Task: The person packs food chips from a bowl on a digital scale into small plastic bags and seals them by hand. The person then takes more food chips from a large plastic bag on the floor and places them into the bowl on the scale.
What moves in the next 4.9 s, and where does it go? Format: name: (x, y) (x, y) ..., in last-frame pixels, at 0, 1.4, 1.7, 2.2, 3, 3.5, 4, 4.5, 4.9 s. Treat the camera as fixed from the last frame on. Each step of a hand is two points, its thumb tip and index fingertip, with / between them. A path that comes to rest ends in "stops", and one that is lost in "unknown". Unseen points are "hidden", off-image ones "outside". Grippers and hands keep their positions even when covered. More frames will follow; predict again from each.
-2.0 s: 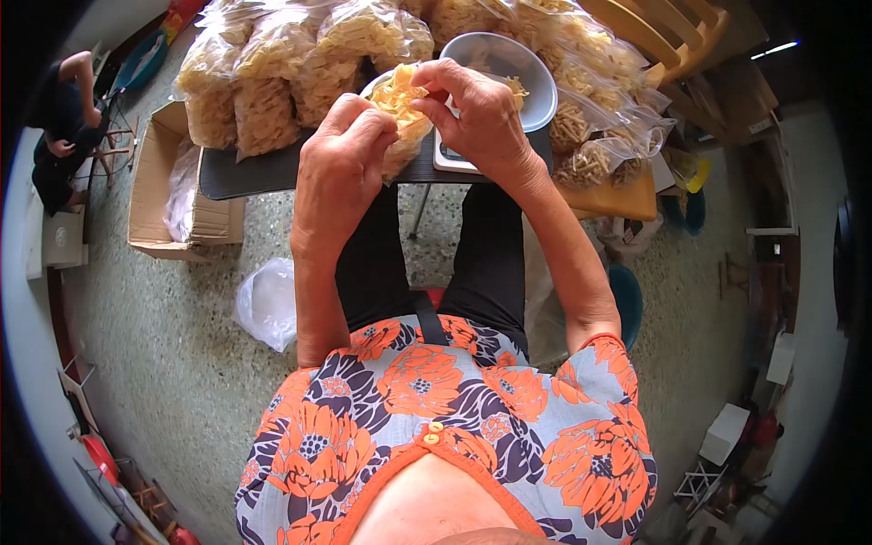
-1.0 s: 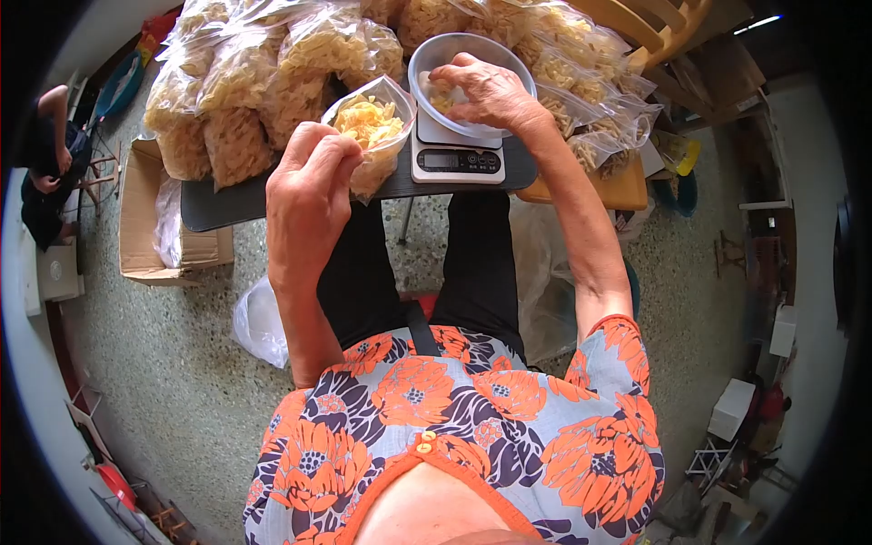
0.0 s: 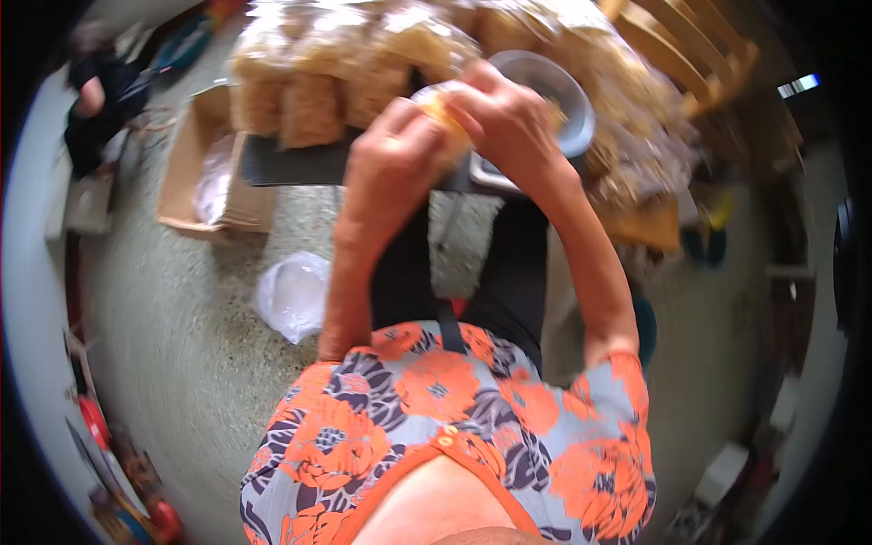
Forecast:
small clear zip bag of chips: (441, 125) (448, 125) (447, 124) (447, 129) (440, 136) (453, 139) (451, 147) (449, 160) (444, 152)
pinch of yellow chips: (555, 116) (540, 116) (530, 120) (511, 81) hidden hidden hidden hidden hidden
left hand: (435, 140)/(439, 135) (433, 135)/(436, 129) (431, 135)/(433, 129) (433, 136)/(434, 132) (434, 146)/(436, 121) (461, 159)/(452, 108) (427, 144)/(409, 126) (427, 146)/(425, 142) (420, 138)/(423, 123)
right hand: (459, 111)/(456, 101) (548, 115)/(543, 108) (539, 117)/(536, 112) (511, 85)/(507, 75) (445, 164)/(437, 128) (475, 128)/(468, 112) (477, 120)/(468, 114) (451, 155)/(453, 134) (461, 133)/(457, 123)

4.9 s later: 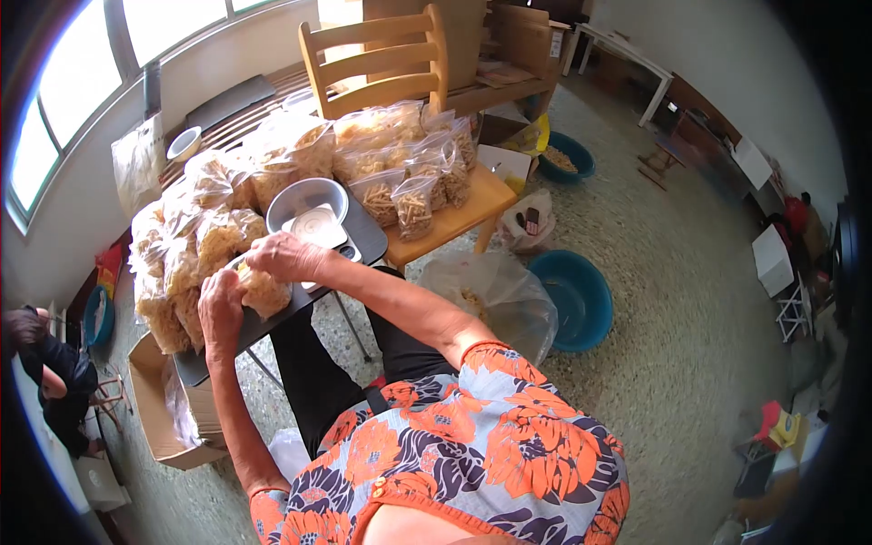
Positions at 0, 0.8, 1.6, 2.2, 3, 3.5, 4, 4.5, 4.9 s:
small clear zip bag of chips: (260, 286) (261, 287) (243, 291) (234, 299) (237, 298) (244, 300) (256, 296) (244, 304) (246, 313)
left hand: (241, 288)/(237, 278) (249, 290)/(242, 272) (227, 285)/(223, 283) (221, 292)/(216, 291) (221, 290)/(215, 290) (232, 282)/(225, 281) (260, 308)/(215, 285) (291, 319)/(257, 291) (288, 326)/(252, 293)
right hand: (263, 270)/(257, 266) (261, 259)/(258, 257) (251, 257)/(251, 254) (247, 273)/(245, 264) (248, 259)/(246, 256) (251, 271)/(246, 264) (254, 270)/(251, 265) (243, 289)/(239, 281) (246, 298)/(244, 287)

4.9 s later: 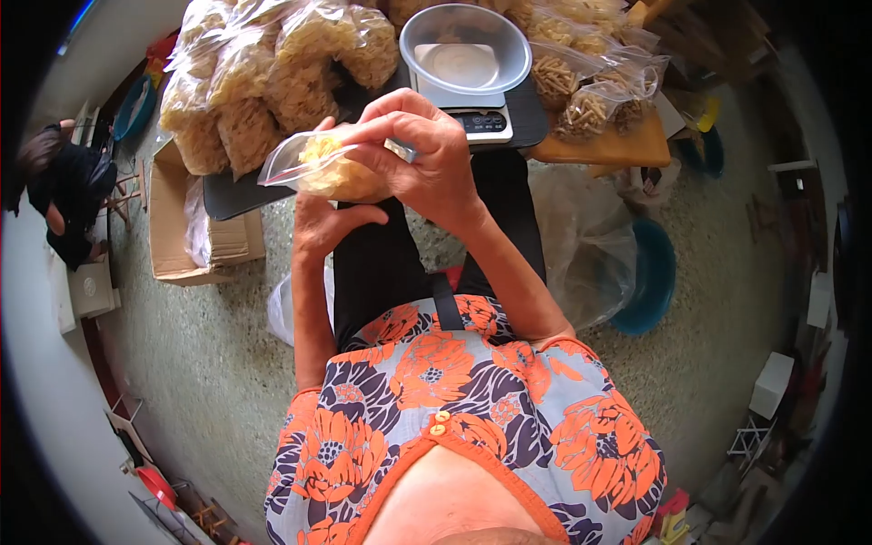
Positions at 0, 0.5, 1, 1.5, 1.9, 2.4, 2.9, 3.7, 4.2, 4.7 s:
small clear zip bag of chips: (334, 169) (334, 149) (354, 176) (398, 220) (397, 189) (468, 175) (471, 197) (420, 218) (394, 200) (351, 197)
left hand: (390, 201)/(347, 132) (368, 173)/(323, 106) (315, 163)/(322, 149) (367, 207)/(375, 191) (371, 158)/(375, 144) (439, 159)/(454, 151) (444, 192)/(448, 181) (422, 215)/(422, 187) (396, 197)/(386, 174) (338, 206)/(328, 194)
right hand: (348, 156)/(350, 137) (351, 133)/(360, 120) (357, 161)/(364, 146) (402, 215)/(413, 202) (410, 182)/(433, 165) (483, 180)/(503, 175) (486, 199)/(502, 190) (431, 203)/(431, 185) (412, 191)/(409, 174) (368, 180)/(361, 172)

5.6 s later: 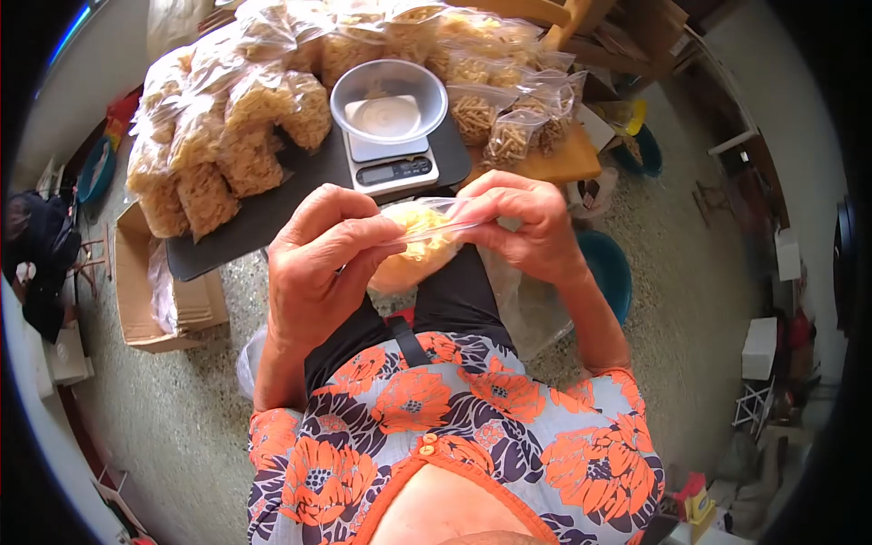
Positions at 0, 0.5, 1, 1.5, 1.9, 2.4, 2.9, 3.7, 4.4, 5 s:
small clear zip bag of chips: (413, 244) (540, 109) (561, 71) (527, 26) (513, 10) (489, 4) (470, 3) hidden hidden hidden
large translucent plastic bag of chips: (529, 302) (529, 302) (529, 302) (529, 302) (529, 302) (529, 302) (529, 302) (529, 302) (529, 302) (534, 278)
left hand: (399, 251)/(395, 228) (443, 254)/(442, 247) (401, 262)/(400, 248) (409, 258)/(409, 241) (411, 258)/(408, 242) (410, 253)/(414, 221) (408, 254)/(409, 226) (405, 255)/(402, 239) (455, 248)/(457, 241) (504, 243)/(520, 203)
right hand: (454, 241)/(459, 227) (578, 103)/(578, 86) (590, 43)/(586, 41) (565, 2)/(563, 2) outside outside outside (547, 65)/(546, 54) (508, 292)/(514, 283) (451, 305)/(450, 301)

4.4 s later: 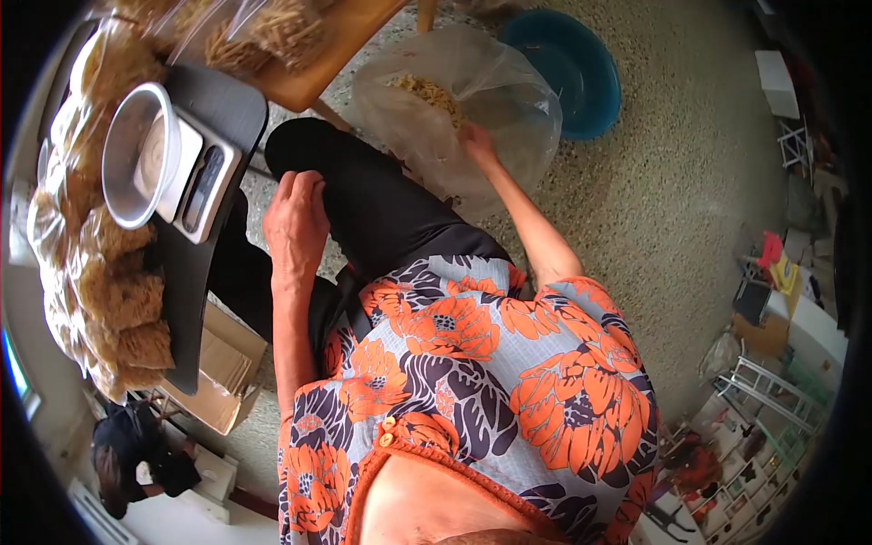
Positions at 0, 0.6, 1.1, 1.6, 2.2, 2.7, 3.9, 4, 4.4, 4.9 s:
large translucent plastic bag of chips: (456, 116) (453, 126) (470, 137) (478, 129) (472, 119) (459, 124) (465, 116) (468, 103) (466, 94) (461, 89)
left hand: (320, 185)/(317, 176) (398, 106)/(378, 55) (408, 82)/(399, 79) (408, 110)/(388, 112) (424, 147)/(440, 140) (441, 185)/(444, 184) (397, 64)/(388, 70) (399, 59)/(392, 65) (394, 65)/(390, 76) (392, 67)/(390, 71)
right hand: (459, 136)/(460, 122) (402, 201)/(401, 195) (446, 110)/(437, 113) (448, 97)/(446, 76) (484, 70)/(462, 53) (440, 113)/(431, 104) (423, 142)/(409, 142) (420, 153)/(407, 152) (431, 77)/(434, 70) (433, 88)/(436, 80)

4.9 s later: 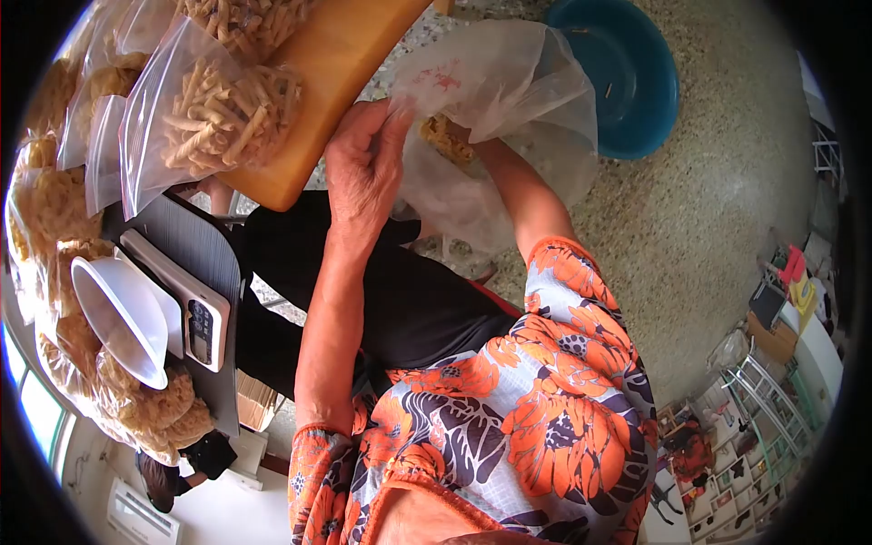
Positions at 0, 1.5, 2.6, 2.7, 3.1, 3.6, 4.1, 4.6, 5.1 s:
large translucent plastic bag of chips: (490, 129) (496, 134) (453, 174) (450, 174) (435, 138) (389, 190) (381, 197) stops
handful of yellow chips: hidden hidden (460, 136) (456, 132) (444, 109) (435, 107) (458, 88) (486, 52) (461, 105)
left hand: (406, 114)/(403, 114) (430, 145)/(420, 143) (399, 145)/(379, 89) (395, 149)/(382, 89) (412, 153)/(429, 136) (394, 129)/(373, 57) (402, 124)/(399, 105) (411, 201)/(427, 201) (412, 208)/(414, 191)
right hand: (442, 79)/(444, 67) (449, 130)/(454, 115) (445, 110)/(455, 84) (441, 115)/(451, 87) (432, 121)/(436, 91) (425, 120)/(425, 82) (438, 87)/(439, 64) (464, 46)/(468, 17) (444, 110)/(436, 82)

